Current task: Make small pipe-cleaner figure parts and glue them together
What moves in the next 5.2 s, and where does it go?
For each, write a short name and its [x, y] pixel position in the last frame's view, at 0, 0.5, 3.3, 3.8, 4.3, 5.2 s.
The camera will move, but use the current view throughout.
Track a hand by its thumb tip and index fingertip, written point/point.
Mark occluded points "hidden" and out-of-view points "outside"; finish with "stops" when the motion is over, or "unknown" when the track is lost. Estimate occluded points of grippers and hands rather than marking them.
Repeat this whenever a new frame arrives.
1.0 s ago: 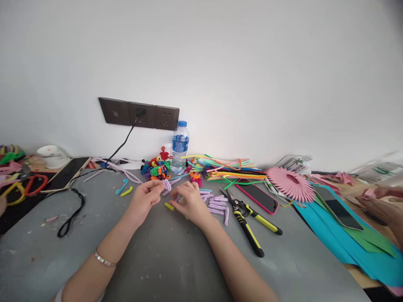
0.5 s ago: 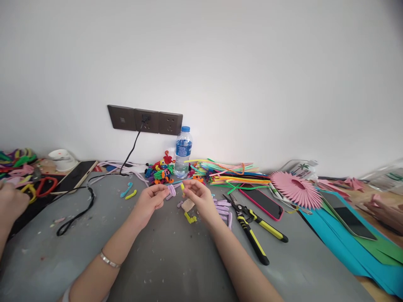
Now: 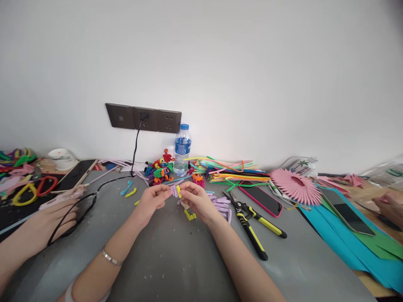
small folded lilac pipe-cleaner piece: [174, 191] [174, 191] [166, 182] [161, 185] [156, 188] [158, 193]
short yellow pipe-cleaner piece: [179, 192] [178, 192] [167, 215] stops
pink hot glue gun: [65, 198] [65, 198] [91, 177] [199, 185] [193, 213] [191, 216]
left hand: [174, 190]/[172, 194] [174, 189]/[171, 194] [165, 183]/[162, 185] [160, 182]/[154, 189] [156, 188]/[151, 196] [159, 191]/[154, 198]
right hand: [180, 191]/[180, 189] [179, 192]/[179, 190] [88, 198]/[95, 183] [185, 202]/[182, 201] [184, 230]/[176, 218] [179, 229]/[175, 228]

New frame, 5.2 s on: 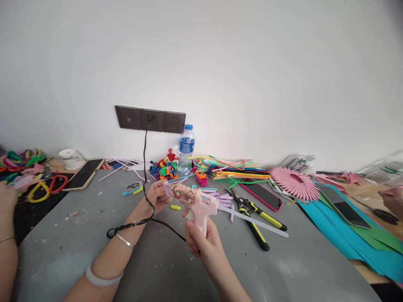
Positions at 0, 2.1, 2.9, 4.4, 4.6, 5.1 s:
small folded lilac pipe-cleaner piece: [167, 188] hidden [172, 181] [183, 189] stops
short yellow pipe-cleaner piece: [176, 207] [176, 207] [172, 209] [189, 188] stops
pink hot glue gun: [200, 206] [112, 197] stops
right hand: [188, 218]/[183, 219] [119, 201]/[119, 187] [175, 207]/[175, 208] [188, 187]/[190, 191] stops

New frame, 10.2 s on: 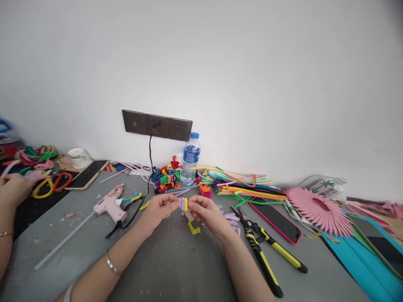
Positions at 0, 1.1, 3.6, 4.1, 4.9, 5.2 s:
small folded lilac pipe-cleaner piece: [182, 203] [184, 205] hidden [183, 205] [188, 231] [184, 231]
short yellow pipe-cleaner piece: [186, 204] [187, 205] [187, 205] [187, 205] [190, 227] [186, 228]
right hand: [188, 203]/[188, 209] [187, 204]/[189, 209] [187, 204]/[189, 209] [187, 204]/[189, 209] [209, 187]/[205, 194] [208, 188]/[205, 194]

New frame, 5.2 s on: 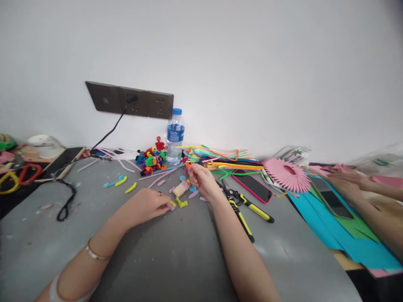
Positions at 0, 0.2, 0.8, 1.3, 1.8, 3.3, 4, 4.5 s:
long lilac pipe cleaner: [162, 175] [162, 175] [159, 176] [159, 174] [165, 167] [180, 178] stops
left hand: [168, 206]/[167, 209] [162, 193]/[157, 196] [141, 177]/[142, 178] [141, 176]/[142, 178] [145, 169]/[143, 170] [171, 197]/[170, 200] [170, 199]/[168, 205] [169, 197]/[163, 199]
right hand: [192, 165]/[190, 172] [193, 163]/[192, 171] [199, 160]/[196, 168] [199, 160]/[195, 169] [187, 167]/[188, 163] [191, 165]/[191, 169] [194, 163]/[196, 166] [198, 163]/[196, 163]

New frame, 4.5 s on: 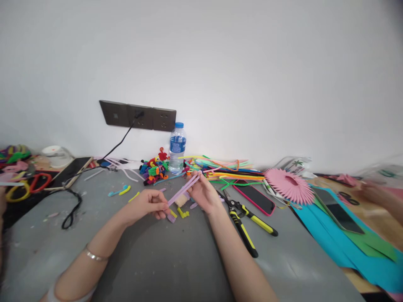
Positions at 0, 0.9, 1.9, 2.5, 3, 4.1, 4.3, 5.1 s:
long lilac pipe cleaner: [183, 189] [145, 152] [165, 181] [164, 180] [168, 185] [173, 173] [179, 180] [178, 188]
left hand: [172, 207]/[165, 209] [148, 176]/[145, 174] [153, 185]/[153, 182] [151, 184]/[151, 186] [153, 186]/[152, 186] [154, 180]/[152, 181] [160, 186]/[158, 187] [168, 193]/[167, 202]
right hand: [200, 173]/[198, 173] [226, 166]/[222, 171] [238, 167]/[233, 175] [240, 168]/[236, 175] [239, 168]/[235, 175] [217, 169]/[211, 167] [193, 181]/[190, 171] [181, 186]/[182, 185]

